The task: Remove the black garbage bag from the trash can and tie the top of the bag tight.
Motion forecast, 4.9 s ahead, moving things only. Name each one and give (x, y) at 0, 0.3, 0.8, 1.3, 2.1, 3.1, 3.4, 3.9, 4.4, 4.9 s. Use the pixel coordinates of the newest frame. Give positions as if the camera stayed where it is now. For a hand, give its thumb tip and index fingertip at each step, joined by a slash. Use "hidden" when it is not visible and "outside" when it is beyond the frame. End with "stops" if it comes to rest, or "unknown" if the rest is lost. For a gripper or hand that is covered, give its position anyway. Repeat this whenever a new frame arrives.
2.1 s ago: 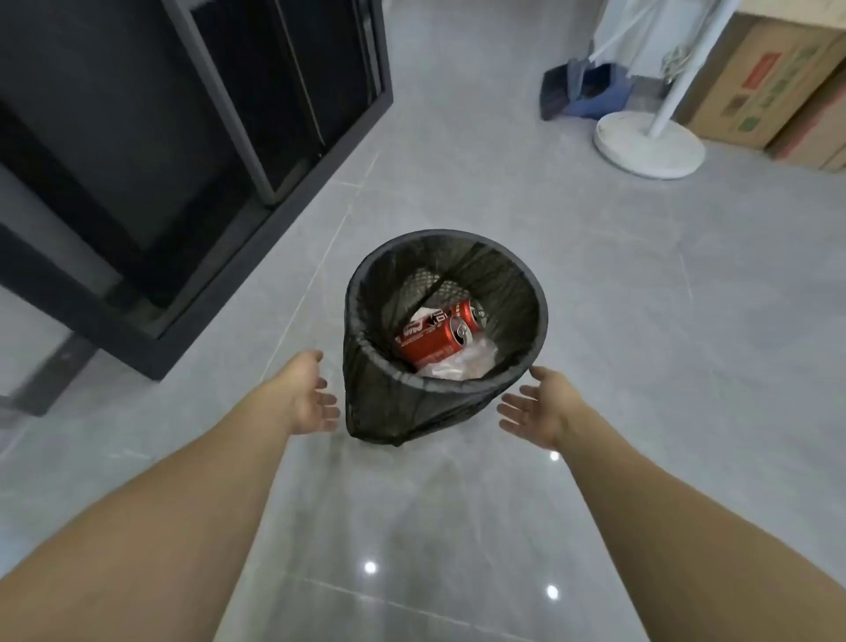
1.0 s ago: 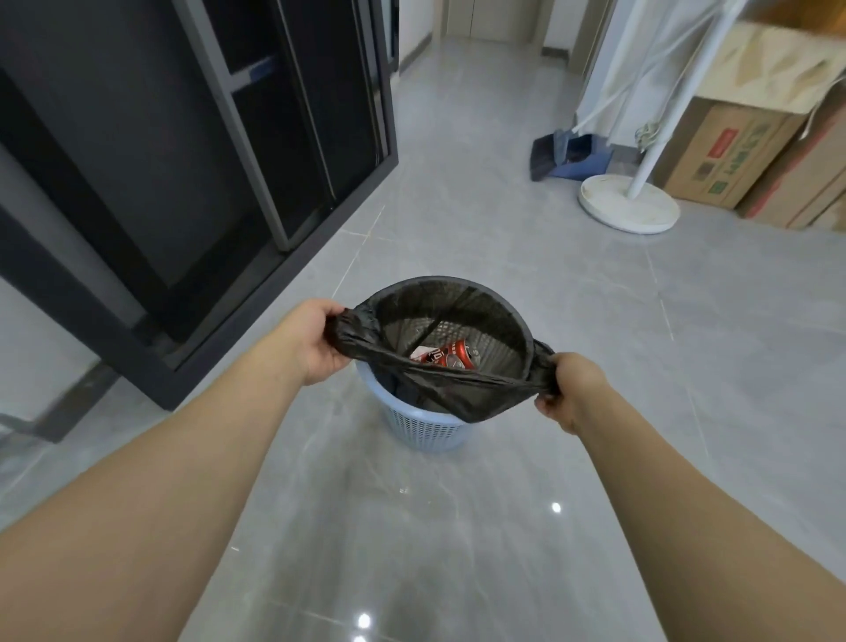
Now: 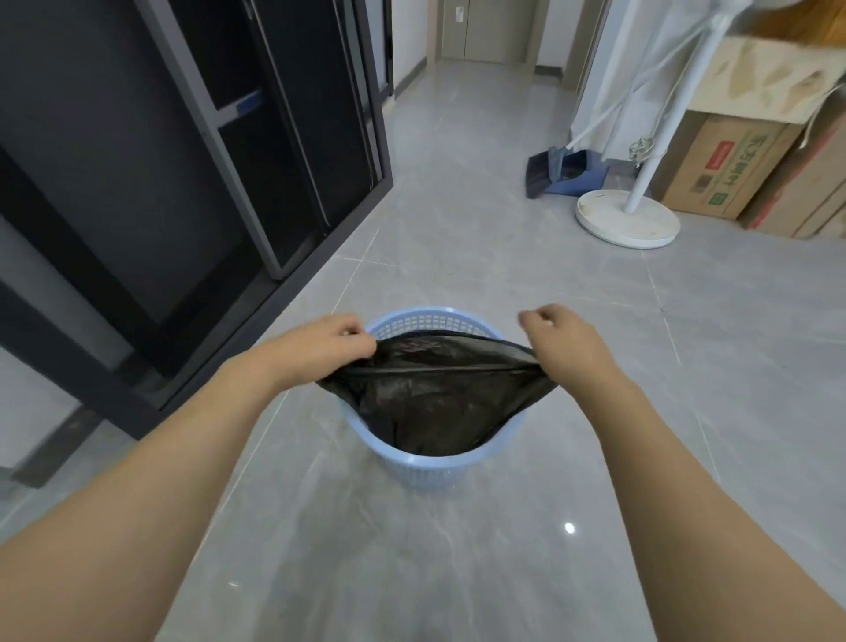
black garbage bag: (436, 390) (435, 418) (436, 380) (593, 248) (723, 563) (699, 612) outside outside (780, 494) (692, 569)
left hand: (374, 347)/(365, 352) (321, 411)/(317, 395) (342, 343)/(349, 358) (559, 92)/(570, 136) (650, 497)/(638, 511) (662, 619)/(629, 522) outside/(546, 558) outside (739, 490)/(729, 485) (592, 587)/(572, 564)
right hand: (525, 312)/(527, 327) (490, 439)/(534, 409) (527, 366)/(534, 368) (791, 157)/(788, 153) outside outside outside outside outside outside

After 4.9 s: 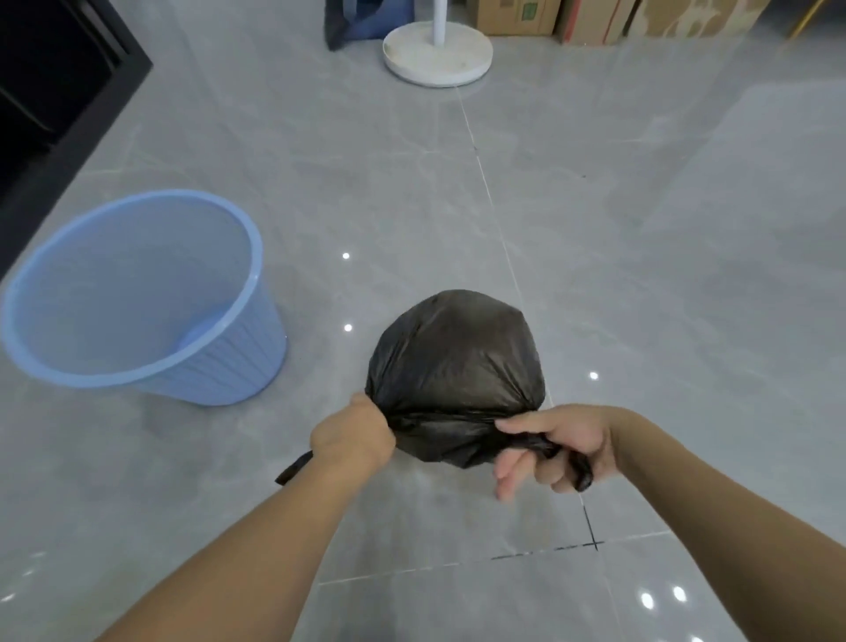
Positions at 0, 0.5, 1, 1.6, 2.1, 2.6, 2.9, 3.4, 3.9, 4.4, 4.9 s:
black garbage bag: (455, 377) (413, 379) (387, 389) (402, 412) (387, 418) (327, 418) (317, 404) (334, 476) (356, 455) (354, 449) (380, 432)
left hand: (376, 426)/(364, 413) (374, 492)/(363, 486) (336, 367)/(333, 358) (364, 305)/(367, 320) (352, 322)/(362, 336) (293, 331)/(297, 355) (292, 335)/(301, 355) (352, 436)/(344, 404) (323, 388)/(327, 367) (340, 437)/(334, 399) (287, 426)/(271, 459)
right hand: (495, 428)/(503, 479) (434, 341)/(403, 341) (377, 396)/(381, 405) (391, 377)/(377, 395) (385, 430)/(404, 416) (354, 375)/(366, 390) (351, 376)/(365, 384) (363, 392)/(371, 398) (373, 417)/(368, 430) (392, 366)/(368, 389) (437, 334)/(466, 366)

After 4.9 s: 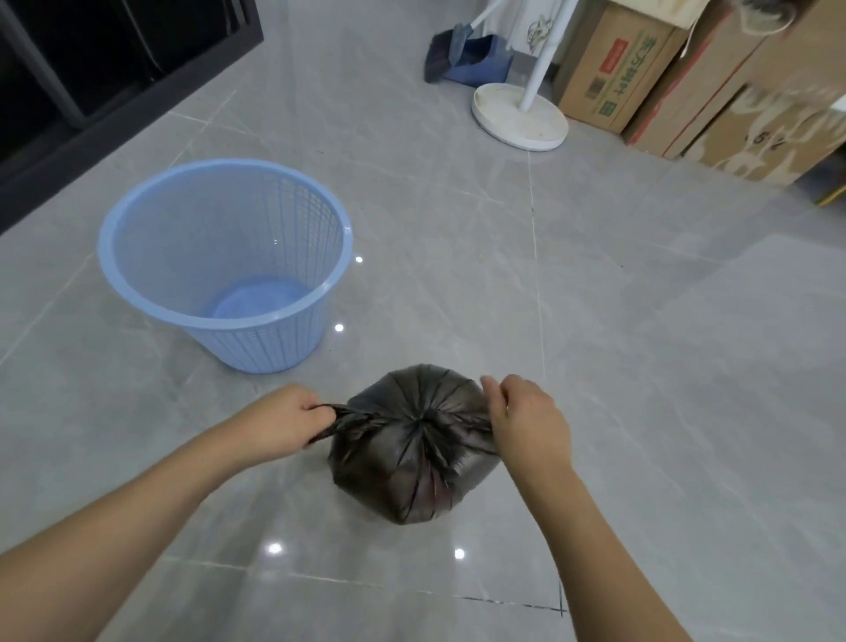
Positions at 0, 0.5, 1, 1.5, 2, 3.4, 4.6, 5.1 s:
black garbage bag: (415, 443) (410, 447) (432, 418) (390, 482) (385, 473) (403, 456) (412, 453) (410, 451)
left hand: (329, 411)/(310, 437) (325, 384)/(321, 412) (387, 428)/(355, 431) (362, 355)/(373, 362) (365, 363)/(368, 380) (375, 391)/(385, 387) (381, 410)/(378, 401) (382, 403)/(368, 430)
right hand: (490, 372)/(506, 409) (447, 420)/(493, 461) (479, 361)/(453, 362) (407, 439)/(421, 445) (423, 425)/(410, 405) (439, 411)/(446, 433) (448, 402)/(438, 402) (457, 386)/(440, 383)

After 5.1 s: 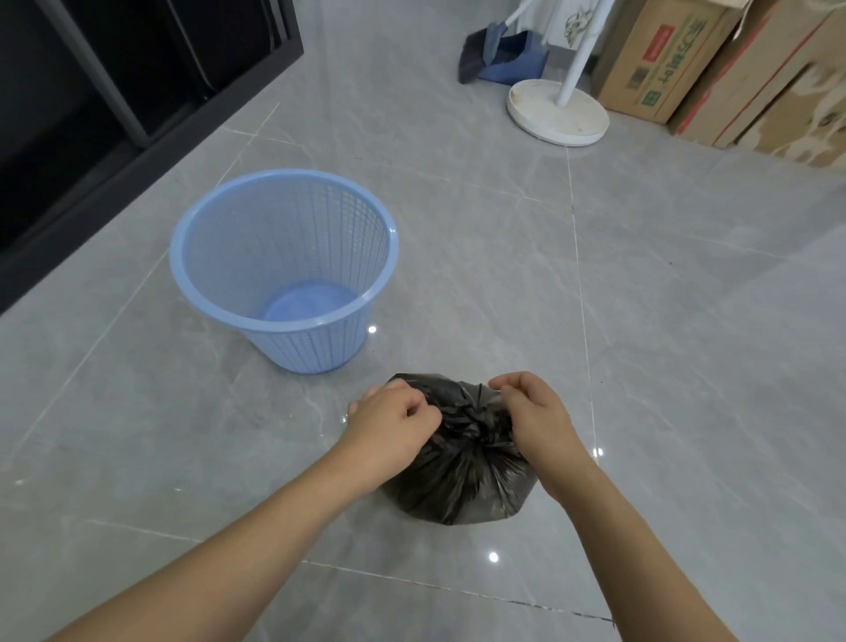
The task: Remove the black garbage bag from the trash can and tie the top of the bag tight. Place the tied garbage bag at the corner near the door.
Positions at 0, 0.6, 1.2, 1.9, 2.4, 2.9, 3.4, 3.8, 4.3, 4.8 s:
black garbage bag: (460, 453) (439, 436) (557, 240) hidden hidden hidden hidden hidden hidden hidden
left hand: (432, 405)/(419, 431) (389, 363)/(400, 367) (506, 147)/(521, 116) unknown
right hand: (506, 388)/(488, 385) (478, 427)/(487, 422) (629, 250)/(622, 261) unknown

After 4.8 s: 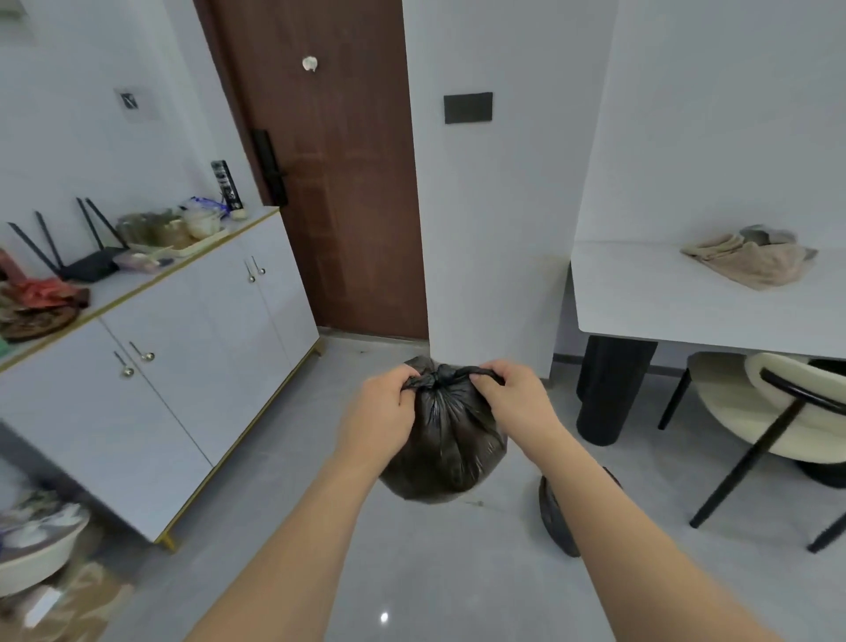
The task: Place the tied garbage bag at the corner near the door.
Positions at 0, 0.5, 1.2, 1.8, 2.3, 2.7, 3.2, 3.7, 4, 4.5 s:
black garbage bag: (446, 434) (413, 335) (427, 267) (433, 299) (436, 369) (435, 377) stops
left hand: (407, 384)/(421, 374) (392, 292)/(400, 290) (416, 239)/(421, 241) (422, 280)/(426, 280) (427, 353)/(430, 353) (429, 351)/(431, 347) (430, 246)/(429, 242) (432, 168)/(431, 159) (433, 171)/(433, 163) (492, 180)/(499, 174)
right hand: (474, 376)/(465, 379) (429, 284)/(425, 289) (441, 234)/(440, 239) (441, 276)/(439, 272) (444, 351)/(441, 353) (445, 348)/(449, 348) (443, 248)/(450, 245) (456, 174)/(464, 167) (462, 175)/(471, 169) (518, 189)/(533, 185)

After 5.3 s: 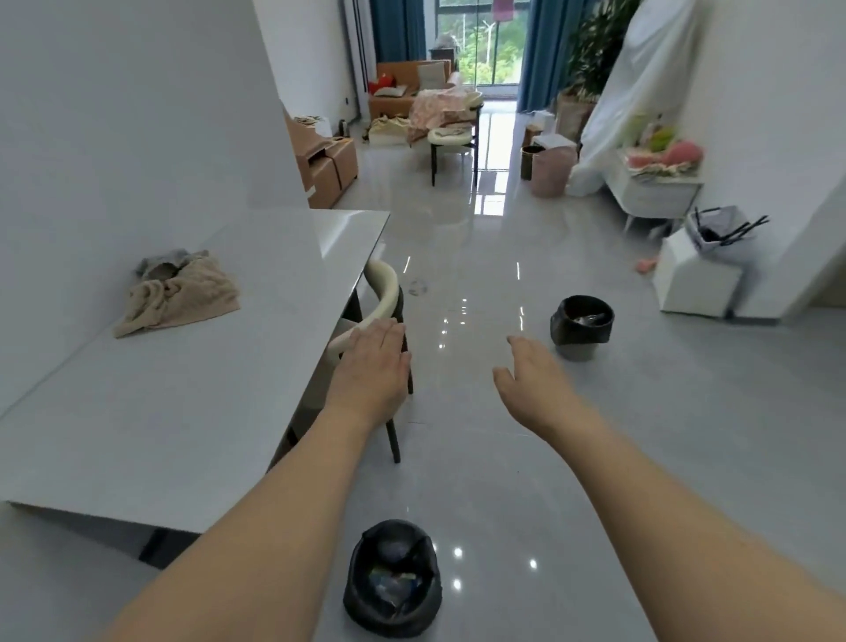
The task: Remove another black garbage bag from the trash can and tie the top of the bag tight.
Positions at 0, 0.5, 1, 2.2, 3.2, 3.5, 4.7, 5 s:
left hand: (403, 351)/(399, 330) (427, 334)/(422, 311) (469, 317)/(465, 298) (348, 294)/(327, 285) (314, 536)/(289, 541) (348, 592)/(330, 599) (374, 612)/(393, 614) (383, 617)/(395, 615)
right hand: (504, 368)/(513, 345) (515, 359)/(525, 335) (550, 334)/(556, 316) (415, 273)/(404, 266) (346, 467)/(327, 459) (371, 526)/(360, 516) (414, 535)/(419, 543) (419, 530)/(420, 537)

